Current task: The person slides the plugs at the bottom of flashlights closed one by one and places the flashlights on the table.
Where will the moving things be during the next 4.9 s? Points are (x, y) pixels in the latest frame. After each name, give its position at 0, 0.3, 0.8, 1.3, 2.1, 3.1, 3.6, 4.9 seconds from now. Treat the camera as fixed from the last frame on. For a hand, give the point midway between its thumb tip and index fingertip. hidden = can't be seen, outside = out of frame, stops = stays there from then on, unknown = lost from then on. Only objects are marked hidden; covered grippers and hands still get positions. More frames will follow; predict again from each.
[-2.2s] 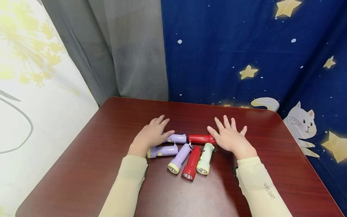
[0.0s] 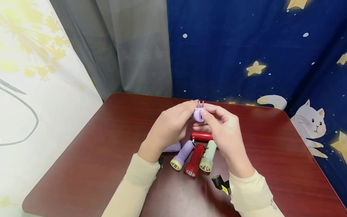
purple flashlight with yellow rim: (198, 114) (201, 115) (201, 117) (201, 115) (199, 113) (202, 115) (200, 116) (141, 101)
left hand: (192, 110) (196, 112) (197, 111) (196, 110) (195, 109) (200, 115) (197, 115) (135, 95)
right hand: (197, 108) (201, 108) (200, 112) (200, 111) (198, 114) (202, 110) (199, 112) (191, 131)

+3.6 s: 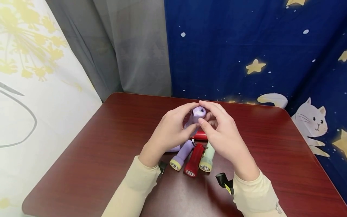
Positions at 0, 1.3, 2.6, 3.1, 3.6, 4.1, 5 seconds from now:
purple flashlight with yellow rim: (196, 116) (139, 101) (134, 100) (134, 101) (131, 97) stops
red flashlight: (203, 136) (198, 135) (196, 126) (195, 124) (197, 118) (204, 110) (195, 110)
left hand: (195, 115) (134, 95) (130, 94) (130, 92) (156, 87) (193, 112) (198, 110)
right hand: (197, 112) (191, 131) (190, 126) (187, 125) (189, 116) (201, 100) (198, 104)

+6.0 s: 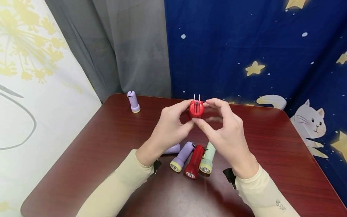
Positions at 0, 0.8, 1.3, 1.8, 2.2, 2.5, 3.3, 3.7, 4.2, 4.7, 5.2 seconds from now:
red flashlight: (196, 109) (199, 111) (199, 115) (200, 118) (201, 118) (201, 119) (201, 120) (200, 121) (200, 121) (199, 119) (198, 119)
left hand: (195, 110) (194, 109) (197, 112) (198, 113) (198, 114) (198, 114) (198, 116) (197, 118) (198, 119) (195, 116) (194, 116)
right hand: (197, 113) (195, 113) (200, 113) (202, 113) (201, 115) (200, 115) (199, 119) (197, 122) (197, 123) (195, 122) (195, 120)

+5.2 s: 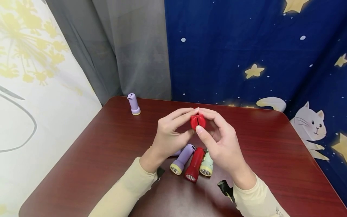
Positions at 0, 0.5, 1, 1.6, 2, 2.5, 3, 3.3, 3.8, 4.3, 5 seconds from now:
red flashlight: (198, 121) (199, 121) (199, 120) (200, 124) (198, 123) (199, 124) (195, 125) (187, 120) (164, 104) (159, 107) (157, 106)
left hand: (194, 118) (195, 120) (194, 121) (196, 121) (198, 119) (197, 120) (194, 120) (184, 114) (160, 101) (155, 103) (153, 102)
right hand: (194, 122) (196, 121) (193, 120) (200, 115) (200, 115) (198, 118) (197, 118) (197, 119) (197, 119) stops

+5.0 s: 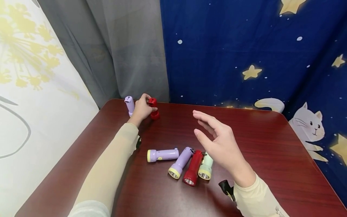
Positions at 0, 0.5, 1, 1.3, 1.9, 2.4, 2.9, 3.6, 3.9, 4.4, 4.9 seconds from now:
purple flashlight with yellow rim: (163, 155) (163, 155) (163, 155) (163, 155) (164, 157) (173, 134) (180, 121) (187, 123) (187, 124) (190, 126) (189, 126)
left hand: (150, 104) (149, 102) (172, 120) (166, 155) (169, 154) (175, 132) (185, 117) (188, 118) (187, 119) (187, 120) (186, 122)
right hand: (192, 123) (190, 124) (188, 125) (187, 126) (185, 129) (186, 127) (188, 117) (191, 120) (191, 120) (192, 122) (191, 124)

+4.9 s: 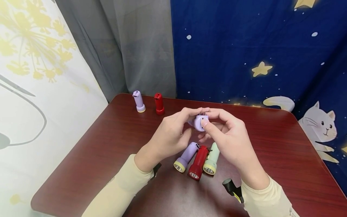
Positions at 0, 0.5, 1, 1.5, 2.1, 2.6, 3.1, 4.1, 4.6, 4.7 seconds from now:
purple flashlight with yellow rim: (198, 122) (197, 121) (198, 122) (198, 122) (196, 121) (199, 125) (198, 124) (190, 115) (179, 107) (179, 107)
left hand: (194, 118) (190, 120) (189, 120) (191, 120) (192, 122) (197, 121) (197, 119) (190, 107) (179, 101) (178, 101)
right hand: (198, 121) (197, 120) (198, 121) (198, 122) (196, 123) (198, 120) (197, 119) (196, 127) (187, 150) (187, 151)

